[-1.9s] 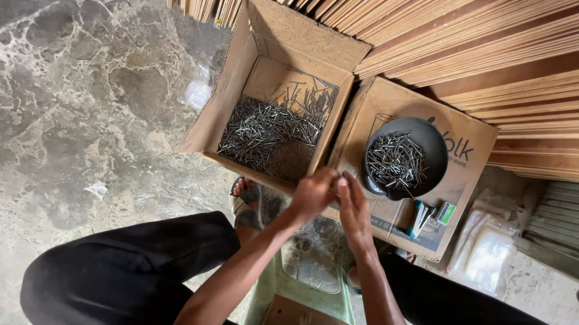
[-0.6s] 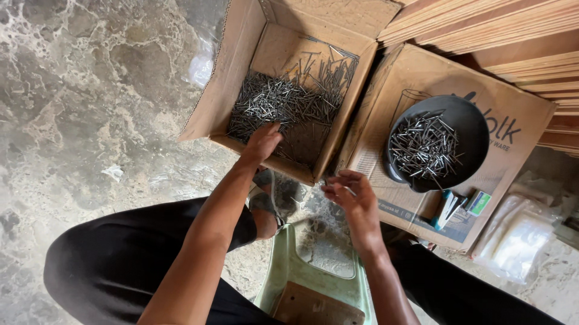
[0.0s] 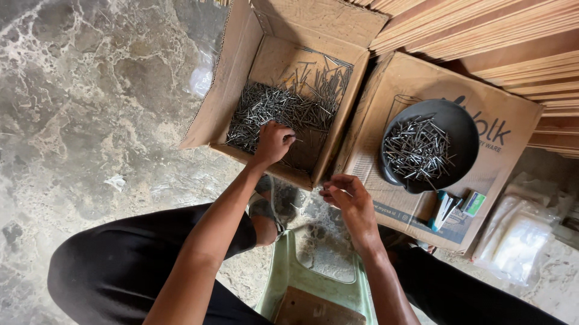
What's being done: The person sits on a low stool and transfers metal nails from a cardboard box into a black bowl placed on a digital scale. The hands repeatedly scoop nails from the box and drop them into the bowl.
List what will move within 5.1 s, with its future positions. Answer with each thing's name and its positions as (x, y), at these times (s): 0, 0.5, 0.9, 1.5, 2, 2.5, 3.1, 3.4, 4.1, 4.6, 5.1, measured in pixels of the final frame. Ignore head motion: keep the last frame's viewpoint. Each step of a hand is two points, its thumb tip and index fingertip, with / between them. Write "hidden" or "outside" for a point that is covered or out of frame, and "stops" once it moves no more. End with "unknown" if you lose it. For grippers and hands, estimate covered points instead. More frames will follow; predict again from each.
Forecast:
small bunch of metal nails: (293, 138) (343, 145) (402, 178) (407, 190) hidden hidden hidden hidden hidden hidden hidden
small bunch of metal nails: hidden hidden hidden hidden hidden hidden (306, 134) (347, 148) (419, 177) hidden hidden
left hand: (294, 139)/(294, 136) (347, 152)/(349, 147) (398, 191)/(401, 176) (284, 163)/(288, 154) (284, 154)/(281, 160) (285, 160)/(281, 163) (310, 135)/(310, 134) (347, 159)/(350, 154) (306, 144)/(306, 141) (276, 150)/(273, 154) (290, 147)/(294, 141)
right hand: (333, 189)/(333, 178) (355, 174)/(363, 163) (421, 179)/(404, 171) (424, 181)/(439, 171) (375, 180)/(384, 166) (373, 181)/(379, 166) (372, 182)/(377, 169) (363, 186)/(377, 165) (437, 173)/(422, 164) (385, 180)/(375, 164) (354, 184)/(345, 171)

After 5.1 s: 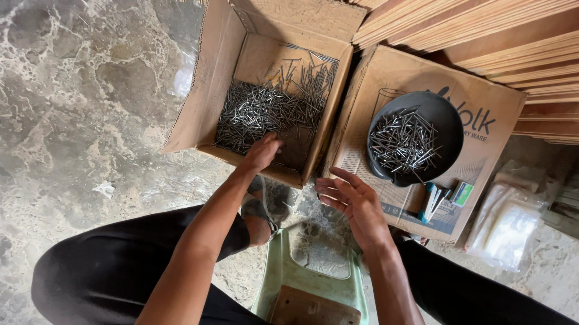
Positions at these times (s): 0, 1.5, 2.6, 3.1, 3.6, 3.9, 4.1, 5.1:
small bunch of metal nails: hidden hidden hidden (296, 134) (387, 175) hidden hidden hidden
left hand: (278, 145)/(282, 139) (277, 156)/(279, 150) (285, 154)/(279, 153) (289, 146)/(295, 137) (357, 171)/(358, 161) (271, 144)/(274, 130) (262, 148)/(268, 138) (280, 140)/(287, 129)
right hand: (339, 181)/(330, 168) (421, 167)/(422, 157) (374, 176)/(390, 156) (347, 182)/(358, 163) (408, 171)/(390, 158) (420, 174)/(401, 166) (367, 179)/(359, 165) (344, 184)/(339, 170)

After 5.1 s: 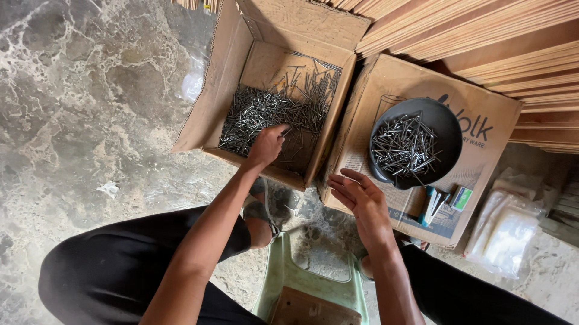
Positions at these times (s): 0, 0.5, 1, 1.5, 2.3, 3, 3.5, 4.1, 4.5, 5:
small bunch of metal nails: (286, 132) (351, 176) (390, 176) hidden hidden hidden hidden hidden hidden hidden
small bunch of metal nails: hidden hidden hidden hidden (300, 144) (392, 171) (409, 161) hidden hidden hidden
small bunch of metal nails: hidden hidden hidden hidden hidden hidden hidden hidden (288, 152) (344, 165)
left hand: (285, 142)/(292, 131) (344, 175)/(355, 177) (323, 135)/(327, 130) (278, 159)/(278, 149) (306, 144)/(305, 141) (359, 145)/(356, 138) (278, 154)/(276, 154) (279, 149)/(278, 152) (291, 150)/(291, 149) (369, 185)/(379, 175)
right hand: (348, 181)/(343, 170) (358, 175)/(346, 167) (398, 172)/(386, 165) (398, 169)/(399, 155) (367, 174)/(366, 160) (390, 172)/(387, 166) (414, 168)/(420, 161) (383, 169)/(394, 157) (376, 175)/(382, 163) (381, 173)/(372, 161)

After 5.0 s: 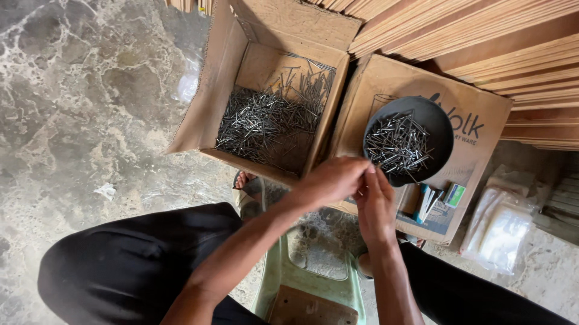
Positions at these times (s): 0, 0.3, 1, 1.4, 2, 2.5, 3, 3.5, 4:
small bunch of metal nails: (337, 164) (384, 173) hidden hidden hidden hidden hidden hidden hidden
small bunch of metal nails: hidden hidden hidden hidden hidden (351, 138) (392, 171) hidden hidden
left hand: (360, 183)/(370, 173) (375, 163)/(365, 154) (262, 151)/(276, 144) (267, 150)/(269, 150) (268, 153)/(273, 146) (348, 150)/(350, 145) (360, 157)/(358, 143) (271, 160)/(270, 154) (275, 160)/(275, 162)
right hand: (372, 171)/(363, 158) (402, 167)/(389, 159) (387, 172)/(399, 156) (365, 174)/(370, 155) (359, 174)/(361, 160) (367, 169)/(372, 154) (398, 172)/(396, 159) (400, 173)/(400, 172) (399, 168)/(401, 164)

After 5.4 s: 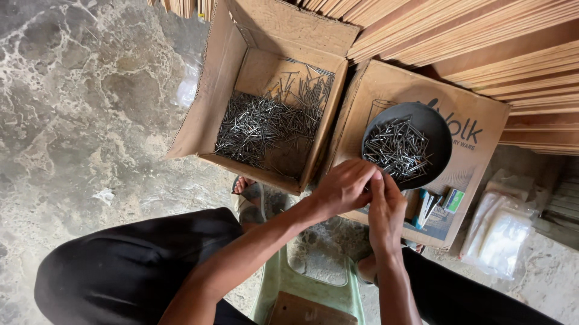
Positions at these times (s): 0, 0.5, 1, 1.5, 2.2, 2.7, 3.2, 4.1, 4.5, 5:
small bunch of metal nails: (371, 181) (393, 171) hidden hidden hidden hidden hidden hidden hidden hidden
small bunch of metal nails: hidden hidden hidden hidden (354, 172) (385, 170) hidden hidden hidden hidden
small bunch of metal nails: hidden hidden hidden hidden hidden hidden hidden (279, 138) (319, 160) (369, 169)
left hand: (378, 186)/(374, 177) (286, 150)/(284, 142) (271, 141)/(272, 137) (273, 141)/(273, 139) (357, 183)/(359, 175) (310, 133)/(309, 125) (270, 147)/(274, 143) (281, 140)/(279, 139) (319, 158)/(319, 157) (365, 181)/(374, 154)
right hand: (379, 173)/(369, 167) (406, 176)/(395, 168) (320, 185)/(317, 174) (333, 181)/(329, 172) (350, 184)/(347, 173) (381, 177)/(387, 166) (356, 178)/(372, 164) (354, 180)/(361, 168) (345, 186)/(351, 168) (379, 177)/(370, 169)

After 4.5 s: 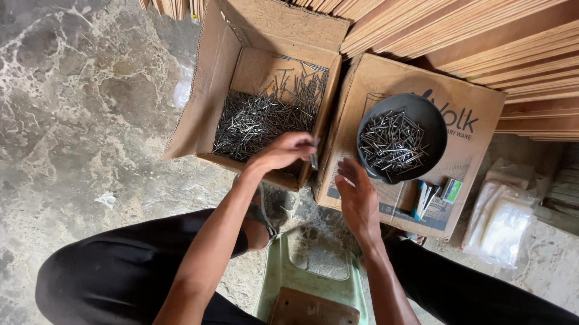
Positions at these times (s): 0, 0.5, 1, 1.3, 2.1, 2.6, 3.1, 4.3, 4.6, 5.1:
small bunch of metal nails: (314, 155) (363, 161) (391, 161) hidden hidden hidden hidden hidden hidden hidden
small bunch of metal nails: hidden hidden hidden hidden (269, 144) (310, 151) (354, 172) hidden hidden hidden
left hand: (314, 153)/(314, 152) (359, 173)/(367, 147) (289, 134)/(288, 130) (260, 155)/(267, 143) (272, 142)/(271, 143) (309, 153)/(311, 150) (354, 164)/(360, 138) (263, 152)/(260, 153) (268, 154)/(267, 157) (293, 147)/(296, 147)
right hand: (339, 179)/(346, 162) (372, 168)/(363, 161) (393, 168)/(398, 158) (380, 169)/(403, 160) (339, 176)/(348, 164) (332, 179)/(344, 159) (360, 170)/(354, 168) (332, 175)/(343, 163) (332, 176)/(342, 164) (333, 180)/(337, 167)

